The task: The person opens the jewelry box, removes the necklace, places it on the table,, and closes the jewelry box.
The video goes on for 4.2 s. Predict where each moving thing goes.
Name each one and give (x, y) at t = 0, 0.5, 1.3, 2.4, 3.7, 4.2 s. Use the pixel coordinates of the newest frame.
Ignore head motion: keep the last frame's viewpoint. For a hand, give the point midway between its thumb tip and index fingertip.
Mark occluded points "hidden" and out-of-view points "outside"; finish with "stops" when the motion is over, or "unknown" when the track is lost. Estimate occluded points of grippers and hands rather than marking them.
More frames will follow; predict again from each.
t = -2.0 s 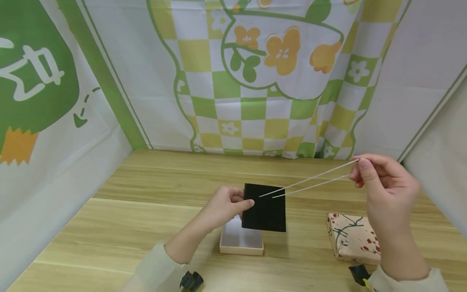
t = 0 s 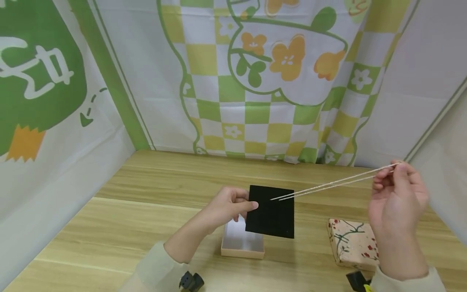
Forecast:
thin silver necklace: (337, 182) (337, 179) (366, 151) (313, 203) (301, 201) (303, 199)
black square box insert: (271, 212) (266, 209) (258, 201) (255, 198) (256, 203) (258, 206)
left hand: (245, 207) (242, 204) (235, 198) (232, 195) (236, 199) (236, 202)
right hand: (386, 162) (385, 156) (363, 145) (312, 197) (301, 167) (303, 171)

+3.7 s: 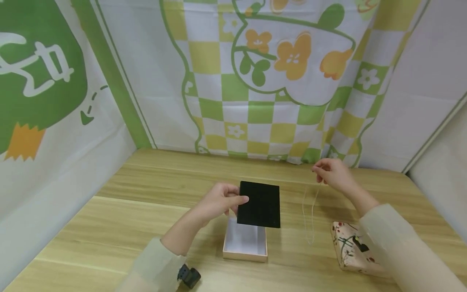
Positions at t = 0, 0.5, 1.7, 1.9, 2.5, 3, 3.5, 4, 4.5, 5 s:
black square box insert: (259, 204) (261, 208) (258, 204) (257, 203) (245, 211) (241, 217) (240, 223) (240, 217) (244, 213) (247, 213)
peach jewelry box base: (245, 242) (245, 242) (245, 242) (245, 242) (245, 242) (245, 242) (245, 249) (248, 245) (252, 229) (254, 238)
left hand: (239, 200) (239, 203) (237, 201) (235, 199) (223, 207) (221, 211) (219, 214) (220, 212) (223, 209) (227, 210)
right hand: (304, 168) (307, 171) (300, 164) (290, 165) (268, 202) (262, 228) (254, 234) (255, 229) (259, 215) (259, 214)

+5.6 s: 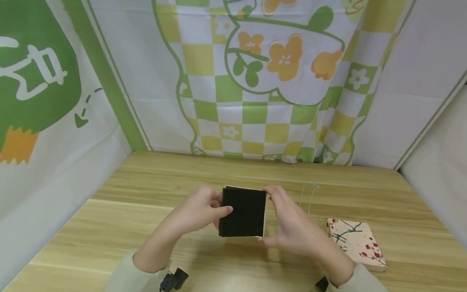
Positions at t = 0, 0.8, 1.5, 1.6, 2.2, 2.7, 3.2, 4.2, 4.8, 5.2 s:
black square box insert: (243, 212) (243, 212) (243, 209) (242, 209) (241, 208) (246, 202) (252, 199) (258, 204) (258, 204) (256, 201)
peach jewelry box base: (253, 215) (244, 213) (242, 211) (242, 211) (241, 211) (246, 203) (251, 201) (258, 206) (258, 206) (257, 202)
left hand: (222, 211) (224, 208) (225, 194) (225, 196) (220, 195) (227, 201) (232, 194) (237, 205) (237, 204) (235, 202)
right hand: (254, 212) (254, 212) (254, 210) (253, 210) (254, 210) (257, 206) (262, 202) (270, 205) (270, 204) (286, 200)

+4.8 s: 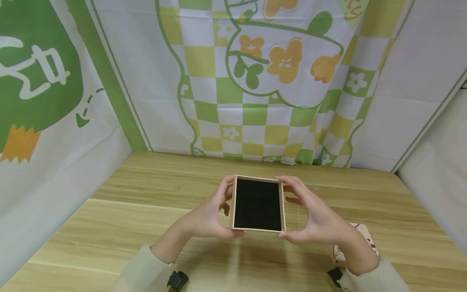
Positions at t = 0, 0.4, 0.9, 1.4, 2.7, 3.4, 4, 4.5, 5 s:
black square box insert: (258, 204) (255, 201) (254, 198) (251, 194) (253, 195) (252, 196) (245, 202) hidden hidden
peach jewelry box base: (258, 205) (256, 202) (254, 199) (252, 194) (254, 195) (253, 197) (244, 203) (239, 210) (240, 210)
floral jewelry box lid: (360, 239) (360, 239) (360, 239) (346, 243) (332, 208) (291, 198) (278, 207) (261, 212) (265, 212)
left hand: (236, 204) (235, 202) (232, 198) (230, 195) (231, 195) (232, 197) (239, 203) (243, 206) (244, 207)
right hand: (269, 204) (285, 200) (316, 205) (333, 234) (323, 208) (290, 197) (271, 201) (262, 206) (262, 207)

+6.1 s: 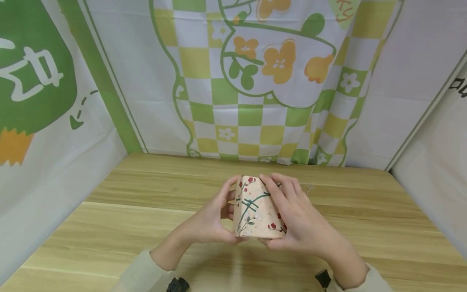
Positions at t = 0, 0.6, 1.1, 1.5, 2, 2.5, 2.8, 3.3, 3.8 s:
peach jewelry box base: (236, 209) (231, 211) hidden hidden hidden hidden hidden (247, 225) (247, 230)
floral jewelry box lid: (260, 208) (256, 209) (257, 202) (262, 196) (254, 195) (249, 194) (247, 192) (248, 203) (248, 209)
left hand: (239, 206) (237, 209) (245, 201) (242, 200) (231, 187) (225, 183) (224, 181) (227, 194) (229, 202)
right hand: (255, 206) (248, 210) (251, 202) (271, 191) (264, 189) (258, 182) (259, 180) (254, 194) (252, 206)

